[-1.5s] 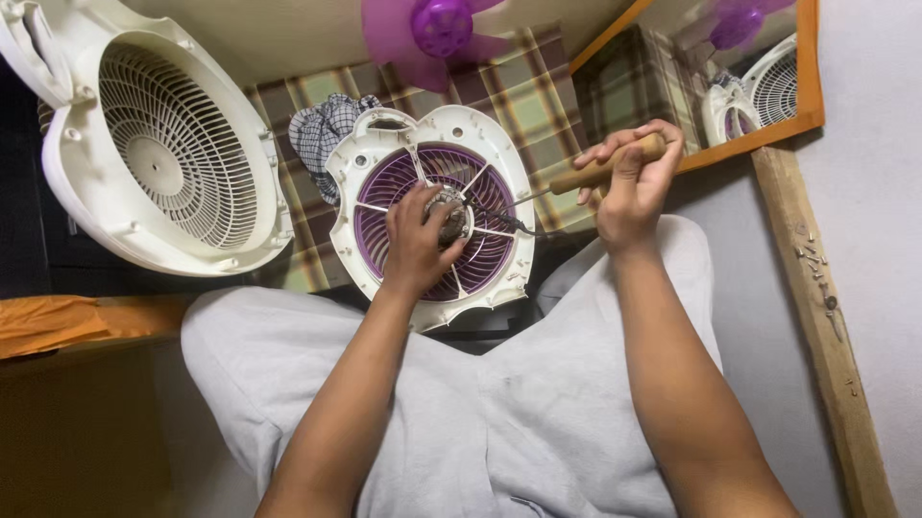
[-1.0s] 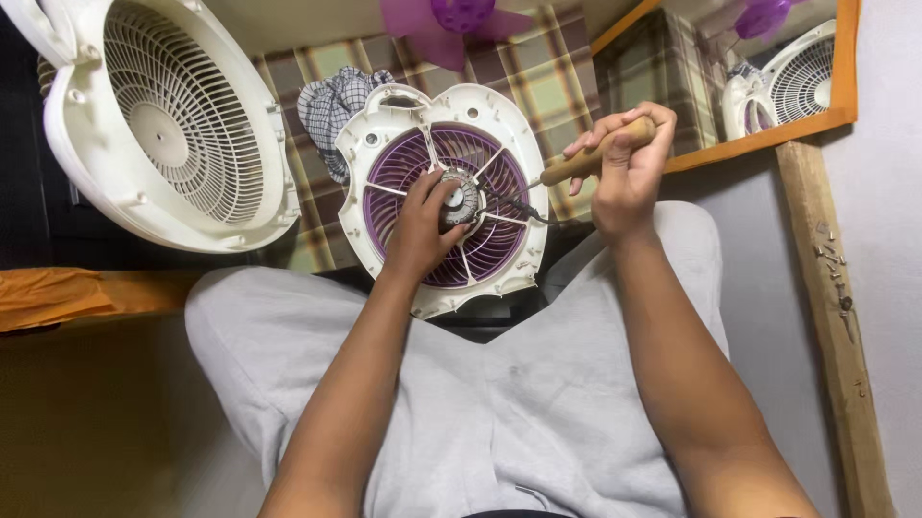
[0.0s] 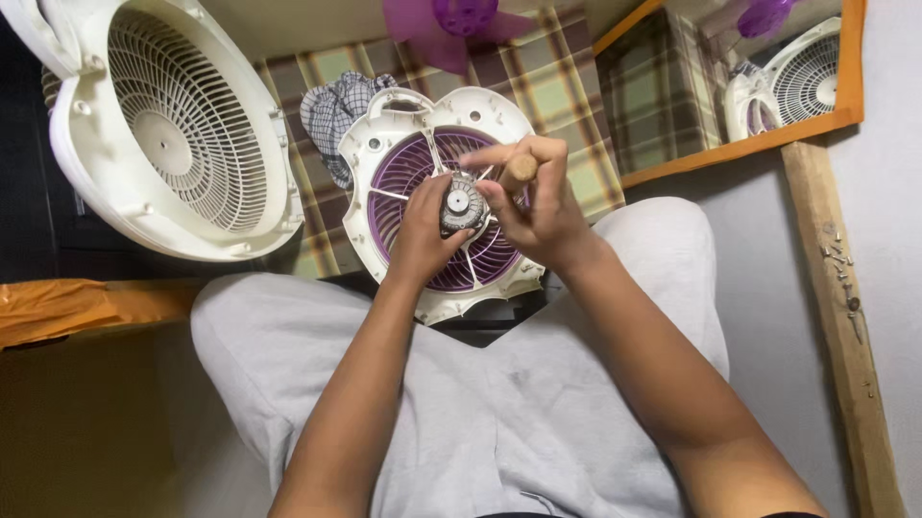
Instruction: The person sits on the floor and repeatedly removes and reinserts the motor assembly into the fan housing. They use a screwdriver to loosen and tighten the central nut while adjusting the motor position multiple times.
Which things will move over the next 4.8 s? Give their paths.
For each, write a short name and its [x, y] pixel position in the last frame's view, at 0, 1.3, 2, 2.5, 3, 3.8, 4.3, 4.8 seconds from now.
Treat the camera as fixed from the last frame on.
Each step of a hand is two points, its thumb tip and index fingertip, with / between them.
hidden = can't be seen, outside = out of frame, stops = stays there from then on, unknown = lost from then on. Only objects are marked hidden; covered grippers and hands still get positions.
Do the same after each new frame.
wooden-handled screwdriver: [513, 178] [527, 171] [491, 197] [486, 186] [508, 175] [512, 174] [515, 159] [502, 132]
left hand: [473, 234]/[449, 174] [468, 234]/[446, 174] [469, 232]/[441, 170] [469, 230]/[439, 167] [471, 232]/[443, 168] [470, 224]/[436, 161] stops
right hand: [482, 185]/[512, 156] [529, 180]/[524, 152] [482, 196]/[475, 173] [502, 193]/[491, 154] [479, 190]/[511, 132] [493, 168]/[510, 139] [496, 156]/[506, 135] [483, 129]/[490, 83]

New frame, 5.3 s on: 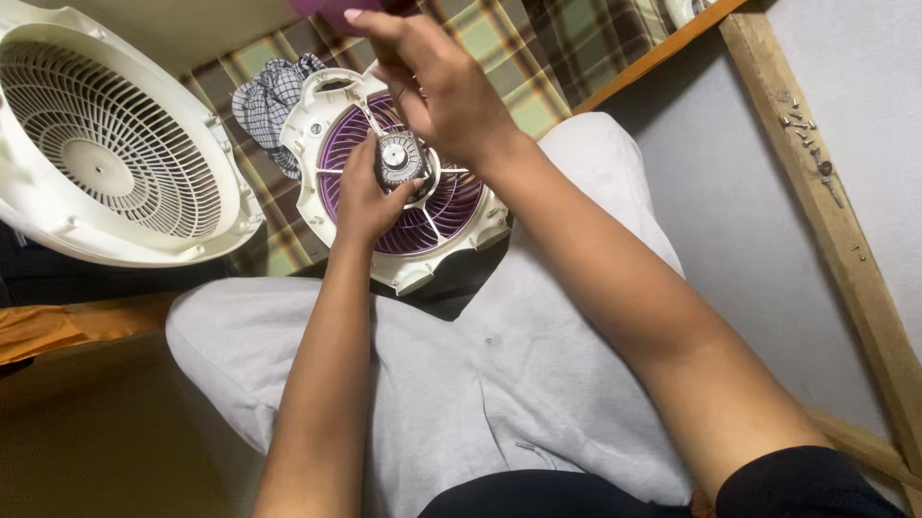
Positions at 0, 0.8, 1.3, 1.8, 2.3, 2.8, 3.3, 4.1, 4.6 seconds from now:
wooden-handled screwdriver: [399, 75] [386, 64] [377, 68] [367, 71] [371, 85] [412, 94] [489, 86] [492, 186] [481, 175]
metal fan motor: [399, 160] [400, 158] [397, 157] [396, 160] [396, 163] [396, 163] [398, 167] [363, 141] [365, 182]
left hand: [418, 185]/[370, 130] [415, 177]/[382, 136] [415, 178]/[380, 137] [413, 180]/[379, 138] [415, 186]/[379, 137] [415, 189]/[376, 138] [415, 204]/[379, 136] [356, 136]/[356, 126] [323, 155]/[362, 162]
right hand: [382, 69]/[357, 13] [357, 66]/[347, 3] [341, 67]/[325, 7] [340, 73]/[326, 13] [355, 86]/[332, 32] [377, 94]/[379, 49] [496, 27]/[507, 3] [432, 130]/[436, 136] [415, 130]/[413, 132]

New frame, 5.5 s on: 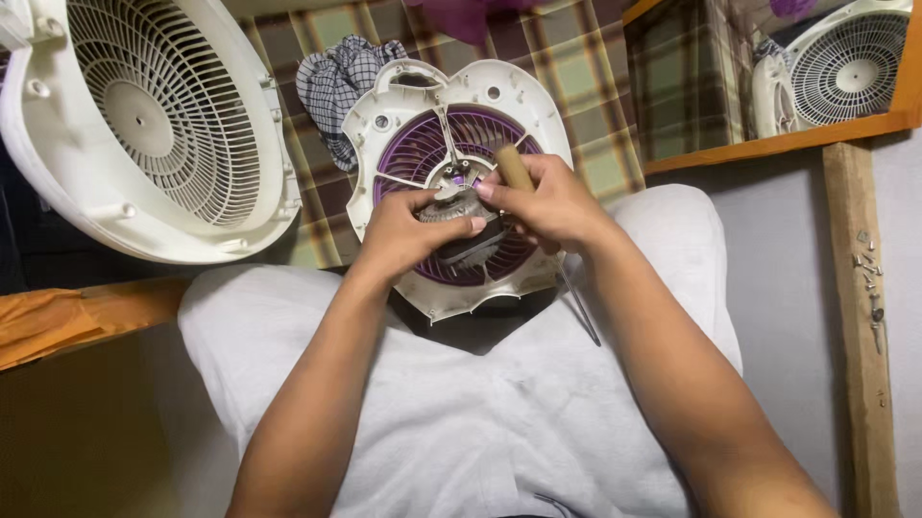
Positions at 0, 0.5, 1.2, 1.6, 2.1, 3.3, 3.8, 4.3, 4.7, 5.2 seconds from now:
wooden-handled screwdriver: [545, 235] [549, 219] [586, 214] [585, 209] [541, 223] [568, 222] [547, 187] [530, 202] [535, 204] [538, 204]
metal fan motor: [462, 230] [465, 223] [469, 192] [474, 186] [476, 193] [463, 197] [466, 192] stops
left hand: [477, 228]/[462, 209] [485, 247]/[460, 201] [481, 230]/[465, 156] [483, 225]/[468, 156] [481, 228]/[468, 162] [437, 259]/[400, 178] [469, 248]/[435, 155] [466, 241]/[466, 158] [474, 235]/[453, 155] [480, 235]/[457, 159]
right hand: [477, 187]/[486, 193] [492, 166]/[498, 165] [553, 136]/[539, 140] [542, 139]/[536, 150] [502, 166]/[503, 170] [524, 148]/[519, 153] [503, 125]/[508, 140] [472, 157]/[485, 176] [475, 161]/[493, 178] [482, 157]/[494, 173]

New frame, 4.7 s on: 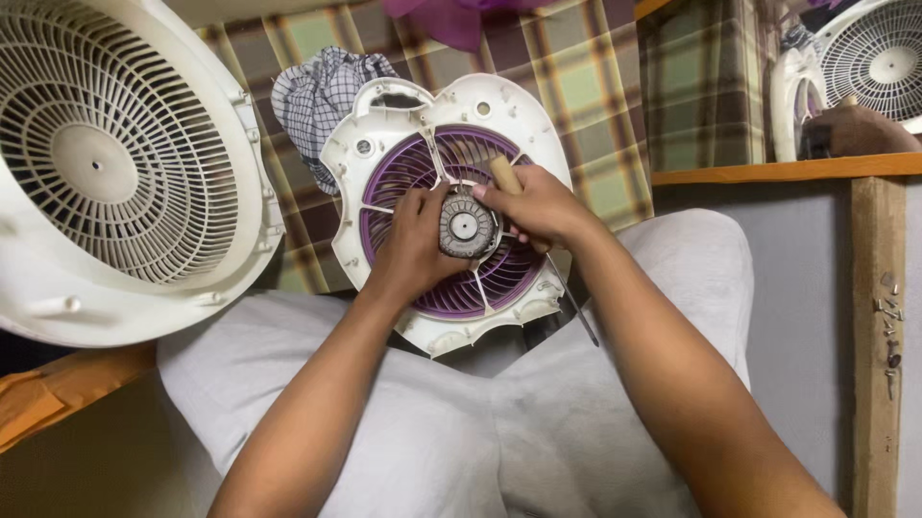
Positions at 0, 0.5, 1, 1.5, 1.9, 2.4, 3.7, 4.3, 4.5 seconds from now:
wooden-handled screwdriver: [539, 240] [541, 240] [528, 185] [474, 178] [469, 178] [475, 185] [497, 174] [529, 165] [515, 168]
metal fan motor: [465, 226] [468, 226] [466, 222] [451, 215] [449, 213] [451, 214] [463, 209] [479, 205] [473, 205]
left hand: [470, 270]/[448, 180] [477, 269]/[452, 184] [455, 262]/[427, 206] [447, 242]/[432, 203] [447, 242]/[428, 216] [421, 208]/[419, 184] [433, 210]/[423, 204] [441, 213]/[432, 198] [458, 227]/[433, 194]
right hand: [474, 190]/[492, 207] [481, 185]/[493, 200] [475, 170]/[479, 161] [448, 191]/[444, 179] [456, 200]/[435, 180] [468, 202]/[440, 184] [467, 189]/[465, 172] [490, 178]/[495, 167] [478, 176]/[477, 152]

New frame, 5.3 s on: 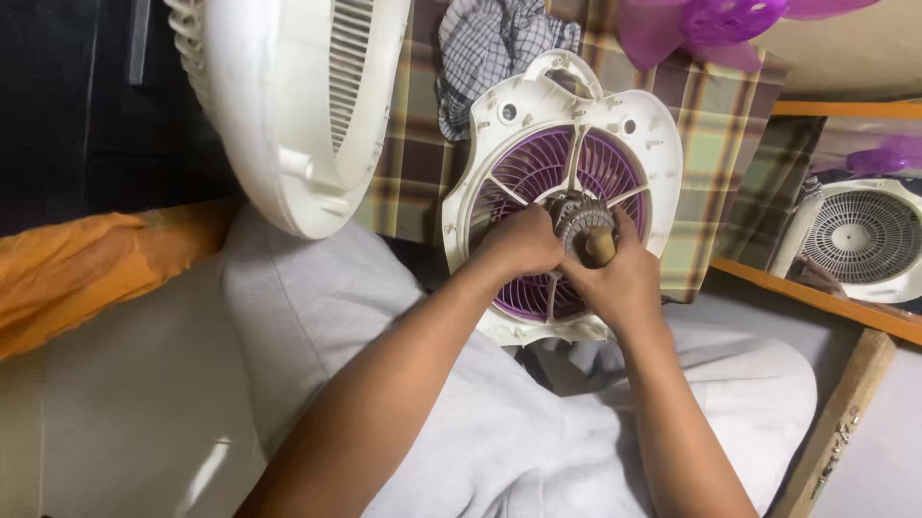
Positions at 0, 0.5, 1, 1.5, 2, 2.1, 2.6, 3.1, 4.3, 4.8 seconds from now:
wooden-handled screwdriver: [602, 249] [666, 268] [657, 277] [658, 282] [667, 282] [669, 280] [673, 277] [649, 268] [603, 260] [595, 255]
metal fan motor: [582, 230] [619, 238] [607, 246] [613, 245] [621, 242] [621, 242] [624, 242] [601, 235] [578, 243] [574, 235]
left hand: [554, 248]/[543, 240] [568, 238]/[573, 236] [596, 212]/[593, 208] [595, 191]/[590, 194] [574, 178]/[578, 171] [566, 176]/[573, 167] [561, 164]/[562, 150] [538, 191]/[548, 177] [532, 195]/[539, 195] [532, 191]/[535, 192]
right hand: [556, 251]/[617, 204] [627, 253]/[636, 224] [618, 265]/[633, 234] [625, 264]/[631, 233] [634, 260]/[643, 233] [634, 261]/[647, 234] [634, 259]/[652, 231] [598, 253]/[631, 218] [548, 263]/[612, 217] [542, 262]/[609, 212]

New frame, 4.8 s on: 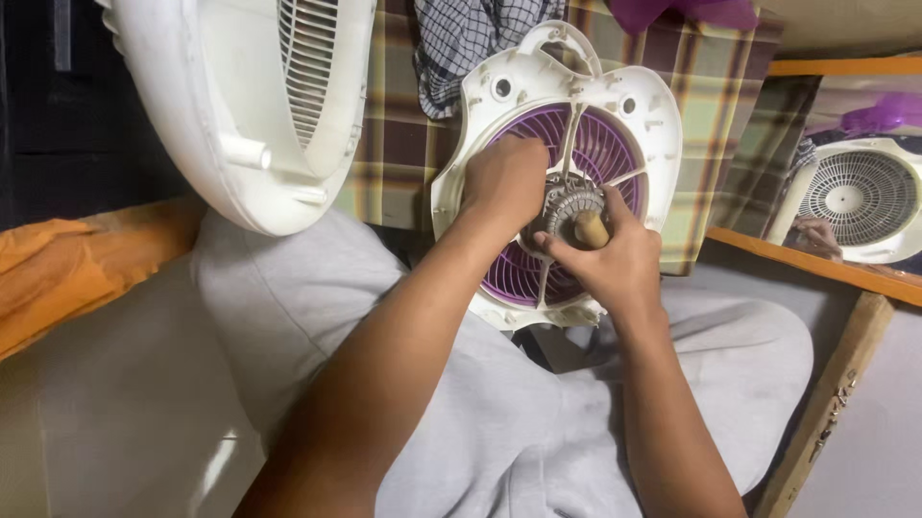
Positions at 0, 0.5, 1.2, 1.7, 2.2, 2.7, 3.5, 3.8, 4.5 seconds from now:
wooden-handled screwdriver: [592, 232] [591, 230] [774, 289] [751, 277] [731, 265] [723, 258] [771, 240] [802, 265] [745, 242]
metal fan motor: [571, 213] [569, 211] [540, 203] [552, 210] [566, 225] [573, 225] [595, 244] [569, 227] [555, 230]
white fan housing with purple grille: [558, 189] [558, 189] [558, 189] [558, 189] [558, 189] [558, 189] [558, 189] [550, 213] [535, 217]
left hand: [525, 170]/[529, 171] [561, 194]/[532, 180] [539, 202]/[516, 157] [569, 235]/[525, 142] [545, 267]/[579, 192] [558, 265]/[583, 189] [574, 287]/[556, 173] [540, 293]/[493, 177] [567, 260]/[521, 170]
right hand: [538, 242]/[605, 187] [534, 241]/[610, 188] [845, 268]/[860, 228] [831, 258]/[821, 248] [809, 240]/[793, 230] [802, 230]/[784, 220] [828, 245]/[849, 226] [843, 286]/[867, 259] [771, 255]/[805, 230]

